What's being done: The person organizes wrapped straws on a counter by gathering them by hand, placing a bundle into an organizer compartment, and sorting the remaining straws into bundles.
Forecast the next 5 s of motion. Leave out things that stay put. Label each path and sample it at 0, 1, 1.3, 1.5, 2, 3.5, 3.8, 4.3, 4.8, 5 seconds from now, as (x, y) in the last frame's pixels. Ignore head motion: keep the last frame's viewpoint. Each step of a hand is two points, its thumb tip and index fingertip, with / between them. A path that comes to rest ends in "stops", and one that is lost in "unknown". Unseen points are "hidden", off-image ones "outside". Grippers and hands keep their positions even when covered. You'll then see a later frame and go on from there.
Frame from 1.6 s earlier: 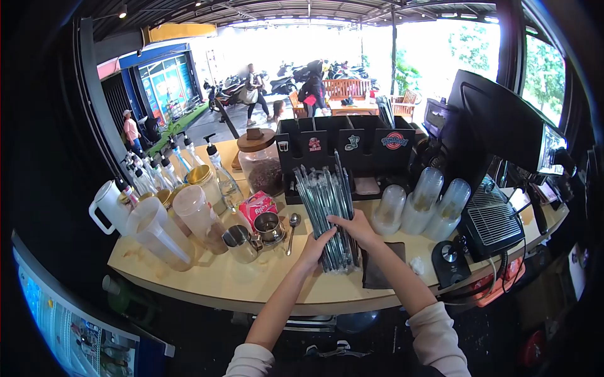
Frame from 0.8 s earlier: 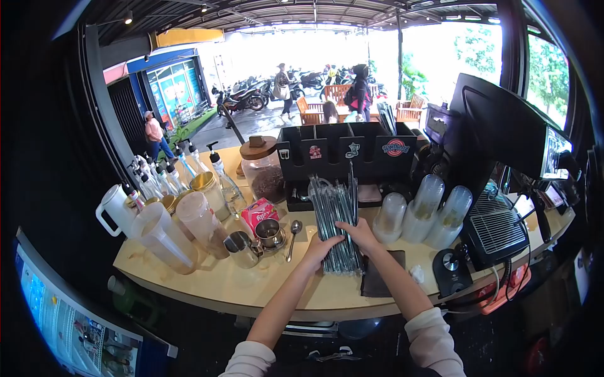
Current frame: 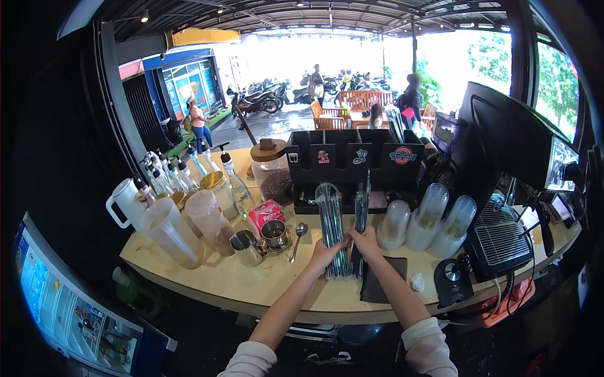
bundle of wrapped black straws: (360, 226) (355, 223) (328, 236) (312, 241) (292, 229) (295, 248) (299, 242) (300, 251) (289, 249) (275, 245)
loose bunch of wrapped black straws: (332, 229) (349, 242) stops
left hand: (344, 243)/(343, 240) (339, 223)/(333, 202) (329, 246)/(314, 214) (334, 251)/(322, 228) (301, 219)/(305, 223) (312, 258)/(306, 249) (307, 245)/(304, 244) (317, 264)/(314, 261) (309, 258)/(305, 257) (290, 245)/(289, 246)
right hand: (346, 229)/(349, 233) (337, 219)/(344, 222) (309, 250)/(313, 245) (305, 260)/(306, 247) (339, 249)/(356, 231) (301, 266)/(304, 249) (300, 271)/(308, 246) (304, 283)/(312, 253) (287, 265)/(297, 232) (291, 291)/(296, 269)

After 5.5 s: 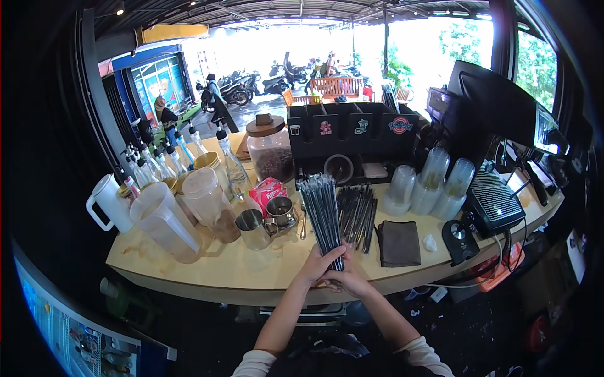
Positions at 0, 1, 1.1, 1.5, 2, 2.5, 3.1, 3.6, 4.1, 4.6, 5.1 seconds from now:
bundle of wrapped black straws: (324, 222) (330, 223) (328, 224) (330, 226) (332, 224) (342, 206) (351, 204) (351, 207) (353, 208) (354, 208) (349, 205)
left hand: (341, 247)/(342, 243) (342, 243)/(343, 242) (343, 244)/(343, 241) (345, 247)/(341, 241) (344, 245)/(343, 240) (359, 224)/(359, 223) (370, 220)/(370, 217) (371, 224)/(373, 219) (369, 227)/(371, 222) (371, 229)/(372, 223) (364, 224)/(364, 221)
right hand: (324, 273)/(322, 262) (344, 235)/(345, 234) (344, 236)/(345, 236) (344, 236)/(346, 237) (345, 236)/(346, 237) (383, 204)/(377, 204) (395, 193)/(389, 198) (379, 195)/(381, 202) (377, 194)/(379, 193) (381, 192)/(384, 198) (392, 188)/(395, 197)

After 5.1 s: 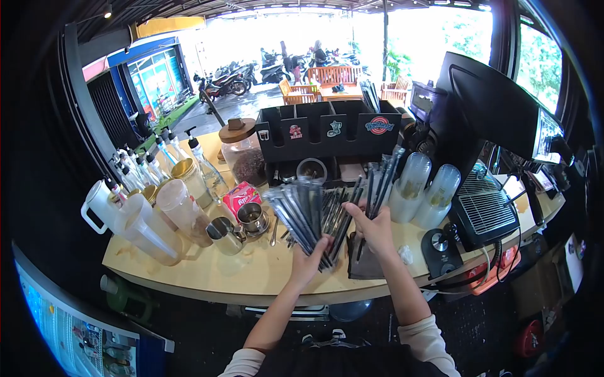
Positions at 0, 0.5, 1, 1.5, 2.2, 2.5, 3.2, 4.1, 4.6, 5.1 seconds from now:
bundle of wrapped black straws: (306, 221) (311, 195) (328, 212) (327, 214) (328, 219) (323, 220) (295, 213) (319, 211) (322, 218) (307, 213)
left hand: (324, 239)/(326, 235) (320, 212)/(328, 211) (342, 233)/(345, 234) (340, 234)/(344, 233) (339, 236)/(349, 234) (340, 238)/(345, 230) (312, 223)/(315, 221) (333, 230)/(340, 227) (335, 234)/(345, 231) (323, 226)/(331, 222)
right hand: (349, 206)/(353, 215) (334, 249)/(322, 235) (356, 199)/(353, 210) (345, 211)/(344, 213) (346, 210)/(349, 212) (349, 209)/(357, 217) (368, 199)/(367, 195) (356, 198)/(351, 208) (340, 203)/(349, 207) (381, 178)/(372, 190)

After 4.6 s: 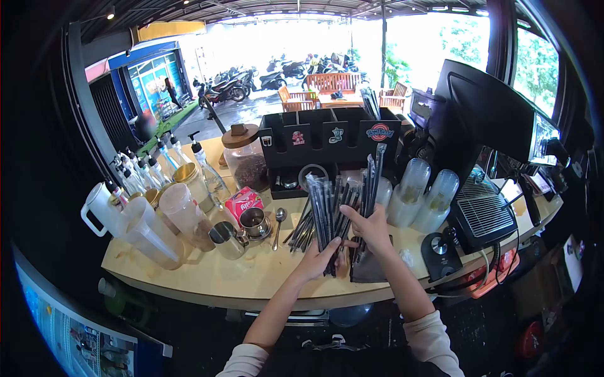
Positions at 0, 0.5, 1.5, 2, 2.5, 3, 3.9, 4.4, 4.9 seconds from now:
bundle of wrapped black straws: (326, 221) (311, 217) (316, 221) (356, 209) (368, 208) (365, 209) (368, 210) (379, 201) (334, 252)
left hand: (339, 237)/(347, 234) (326, 230)/(334, 227) (335, 239)/(347, 227) (331, 233)/(342, 241) (331, 230)/(338, 230) (333, 233)/(348, 232) (343, 235)/(351, 235) (314, 220)/(328, 222) (330, 214)/(340, 215)
right hand: (343, 207)/(352, 211) (383, 183)/(375, 194) (352, 195)/(351, 200) (334, 213)/(343, 212) (346, 202)/(350, 213) (342, 208)/(344, 207) (345, 208)/(355, 214) (356, 203)/(356, 205) (333, 255)/(320, 242)

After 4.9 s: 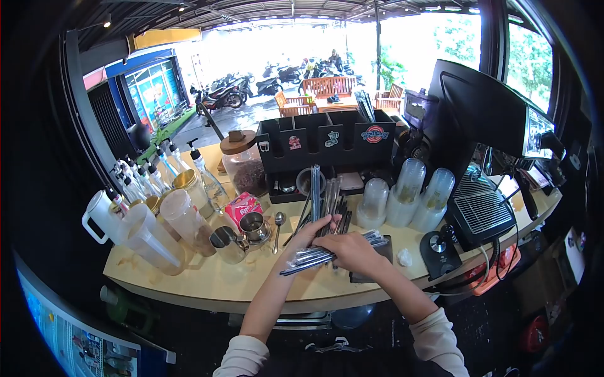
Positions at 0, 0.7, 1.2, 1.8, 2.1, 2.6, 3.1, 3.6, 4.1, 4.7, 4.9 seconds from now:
bundle of wrapped black straws: (332, 253) (365, 211) (363, 212) (364, 211) (360, 216) (362, 213) (359, 214) (360, 210) (350, 215) (301, 217) (290, 234)
left hand: (327, 215)/(337, 217) (340, 235)/(347, 232) (339, 234)/(350, 234) (322, 225)/(333, 229) (333, 231)/(339, 232) (329, 230)/(338, 229) (333, 231)/(339, 226) (331, 231)/(337, 219) (330, 214)/(334, 187) (264, 218)/(256, 200) (297, 242)/(280, 207)
right hand: (332, 256)/(318, 243) (342, 211)/(346, 209) (340, 218)/(340, 209) (354, 197)/(353, 203) (340, 209)/(345, 205) (346, 203)/(349, 203) (339, 207)/(341, 202) (351, 197)/(352, 200) (329, 230)/(335, 222) (282, 226)/(286, 221) (277, 243)/(277, 231)

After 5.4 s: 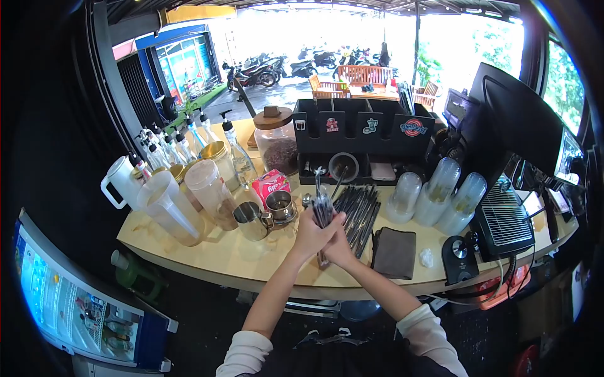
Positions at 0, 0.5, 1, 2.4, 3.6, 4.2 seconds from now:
bundle of wrapped black straws: (323, 217) (332, 208) (320, 194) (394, 137) (405, 87) (406, 89)
left hand: (342, 219)/(334, 216) (354, 210)/(344, 204) (288, 155)/(293, 170) (399, 180)/(395, 165) (386, 70)/(399, 76) (409, 60)/(404, 66)
right hand: (309, 239)/(316, 212) (328, 176)/(321, 152) (345, 225)/(357, 174) (374, 127)/(376, 124) (401, 88)/(416, 84) (397, 106)/(401, 88)

